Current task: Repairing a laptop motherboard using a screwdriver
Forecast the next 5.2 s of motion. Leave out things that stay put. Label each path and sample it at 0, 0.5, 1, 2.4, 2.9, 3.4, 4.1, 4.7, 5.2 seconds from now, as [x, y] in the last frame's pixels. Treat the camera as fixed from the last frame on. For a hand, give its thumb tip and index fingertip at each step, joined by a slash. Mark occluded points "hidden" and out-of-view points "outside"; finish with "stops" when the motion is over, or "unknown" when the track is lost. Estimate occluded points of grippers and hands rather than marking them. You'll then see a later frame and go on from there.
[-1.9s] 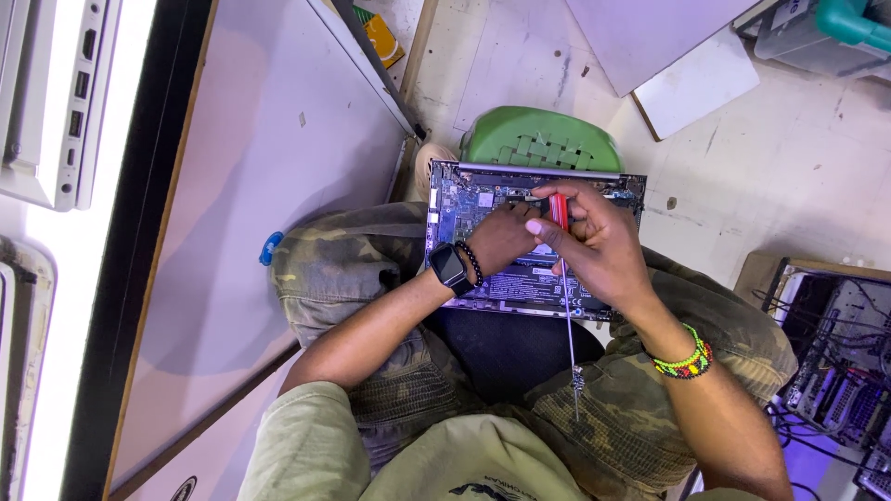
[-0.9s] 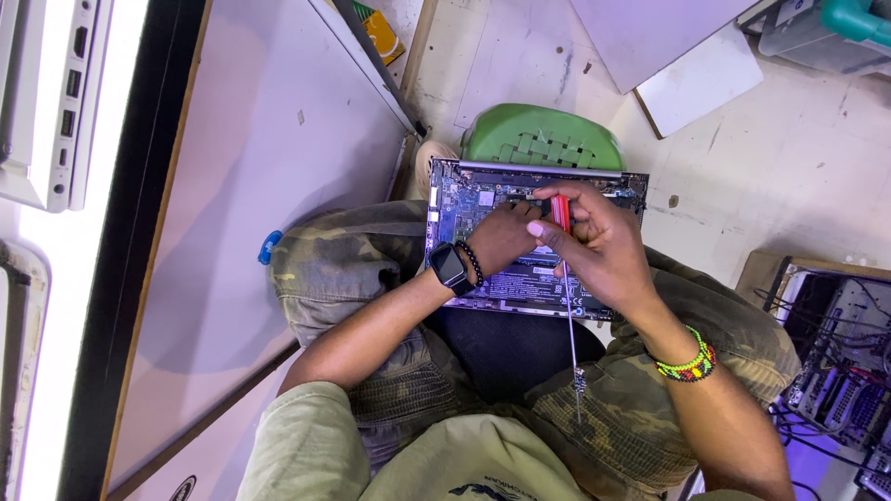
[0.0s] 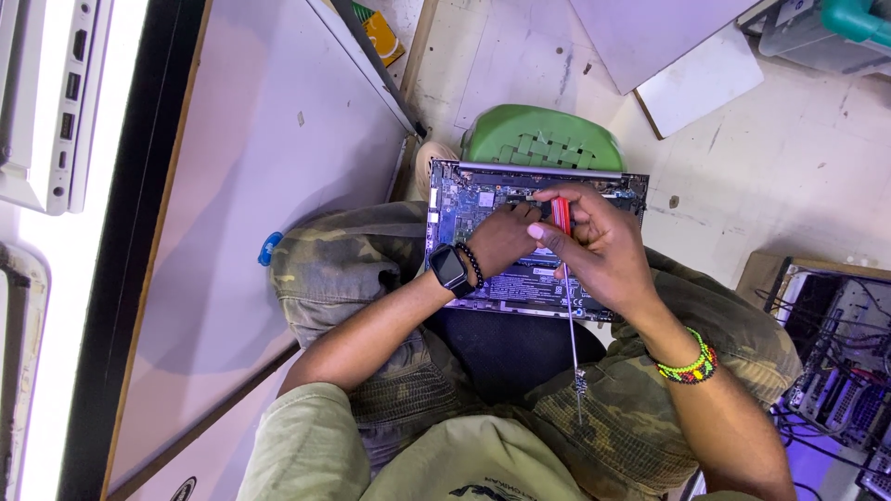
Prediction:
red-handled screwdriver: [568, 281] [568, 283] [568, 282] [570, 283] [569, 283] [569, 281] [590, 274] stops
right hand: [543, 232]/[545, 195] [542, 233]/[542, 197] [543, 235]/[543, 198] [543, 236]/[543, 199] [541, 235]/[542, 199] [543, 234]/[542, 196] [563, 215]/[567, 180] [551, 213]/[550, 186] [549, 215]/[548, 188]

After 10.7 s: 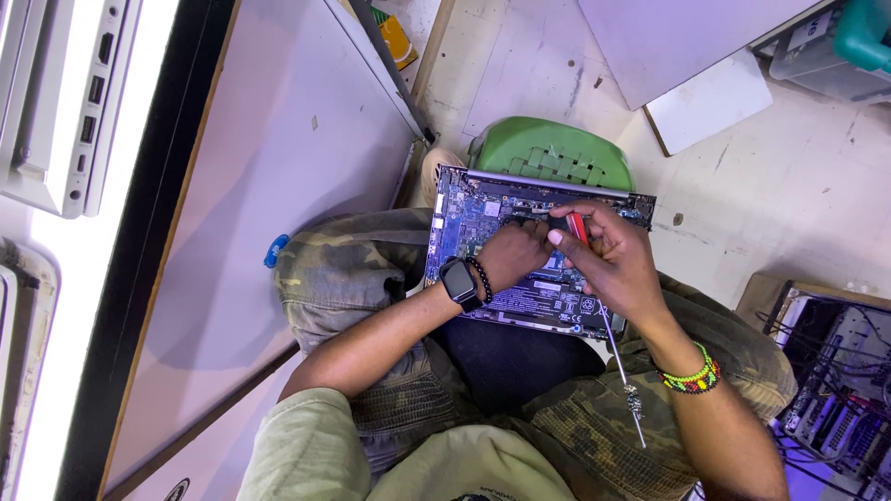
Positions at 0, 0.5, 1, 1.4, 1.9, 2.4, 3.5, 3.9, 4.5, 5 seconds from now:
red-handled screwdriver: [600, 301] [600, 300] [601, 301] [601, 290] [645, 221] [651, 194] [626, 274] [653, 277] [612, 279] [608, 276]
left hand: [535, 246]/[543, 240] [535, 246]/[543, 239] [533, 245]/[541, 242] [538, 239]/[540, 237] [509, 228]/[516, 224] [511, 231]/[517, 228] [482, 210]/[492, 207] [515, 205]/[506, 205] [515, 212]/[512, 213] [514, 220]/[518, 211]
right hand: [559, 238]/[558, 211] [558, 239]/[557, 211] [559, 240]/[558, 212] [565, 224]/[567, 198] [677, 152]/[678, 136] [753, 145]/[724, 135] [636, 261]/[665, 255] [657, 268]/[698, 264] [622, 269]/[659, 264] [617, 266]/[654, 262]

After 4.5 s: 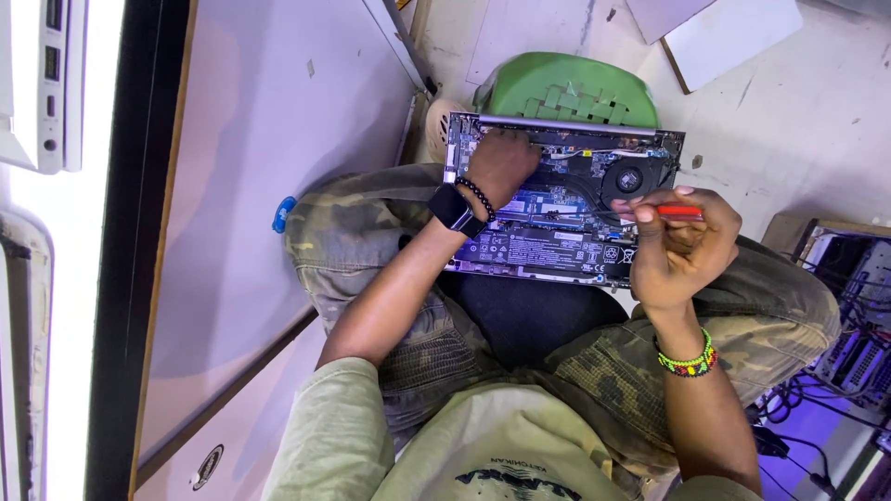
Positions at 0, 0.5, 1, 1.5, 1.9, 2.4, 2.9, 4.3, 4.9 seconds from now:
red-handled screwdriver: [635, 212] [631, 209] [629, 208] [635, 210] [637, 210] [639, 210] [640, 210] [602, 173] [580, 177]
left hand: [524, 157]/[521, 159] [523, 166]/[528, 156] [526, 167]/[532, 159] [524, 165]/[530, 159] [525, 164]/[530, 158] [525, 163]/[530, 160] [526, 165]/[531, 160] [510, 129]/[526, 127] [517, 157]/[515, 160]
right hand: [645, 201]/[687, 191] [639, 198]/[682, 189] [639, 198]/[681, 189] [643, 200]/[686, 190] [645, 202]/[688, 188] [648, 202]/[691, 188] [647, 203]/[691, 189] [613, 165]/[621, 153] [593, 173]/[605, 161]

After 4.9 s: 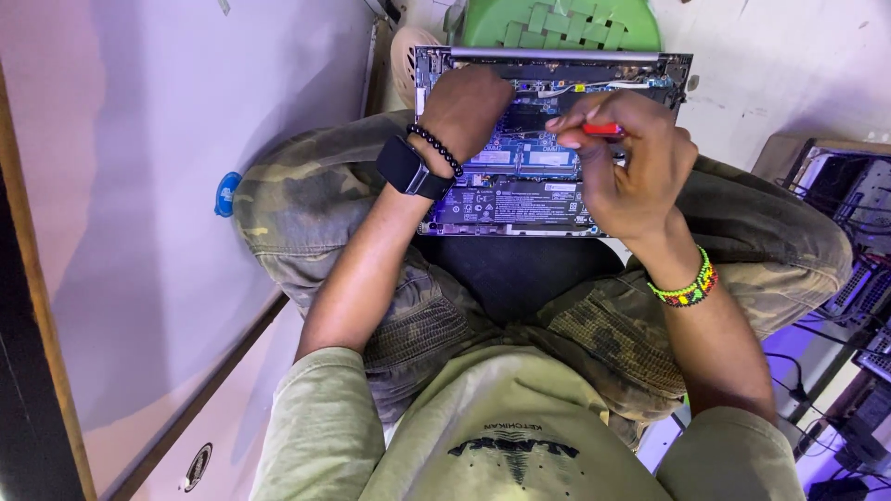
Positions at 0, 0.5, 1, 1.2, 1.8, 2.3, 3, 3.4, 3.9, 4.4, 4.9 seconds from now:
red-handled screwdriver: [571, 131] [575, 132] [553, 173] [531, 181] [560, 160] [554, 161] [529, 153] [530, 157] [550, 157] hidden hidden
open laptop with exposed motherboard: [546, 145] [550, 145] [550, 151] [550, 151] [544, 152] [541, 149] [542, 148] [541, 150] [535, 161] [540, 155] [539, 152]
left hand: [494, 101]/[491, 105] [499, 101]/[495, 103] [486, 102]/[502, 96] [482, 100]/[503, 88] [486, 125]/[501, 94] [488, 131]/[501, 93] [487, 132]/[500, 96] [488, 131]/[502, 97] [507, 178]/[511, 153] [493, 172]/[508, 168] [495, 175]/[501, 170]
right hand: [586, 123]/[602, 111] [584, 133]/[601, 117] [533, 165]/[552, 161] [525, 184]/[532, 188] [541, 148]/[554, 161] [537, 146]/[550, 161] [530, 158]/[538, 183] [533, 161]/[544, 188] [531, 145]/[547, 161] [538, 195]/[527, 176] [555, 159]/[531, 181]

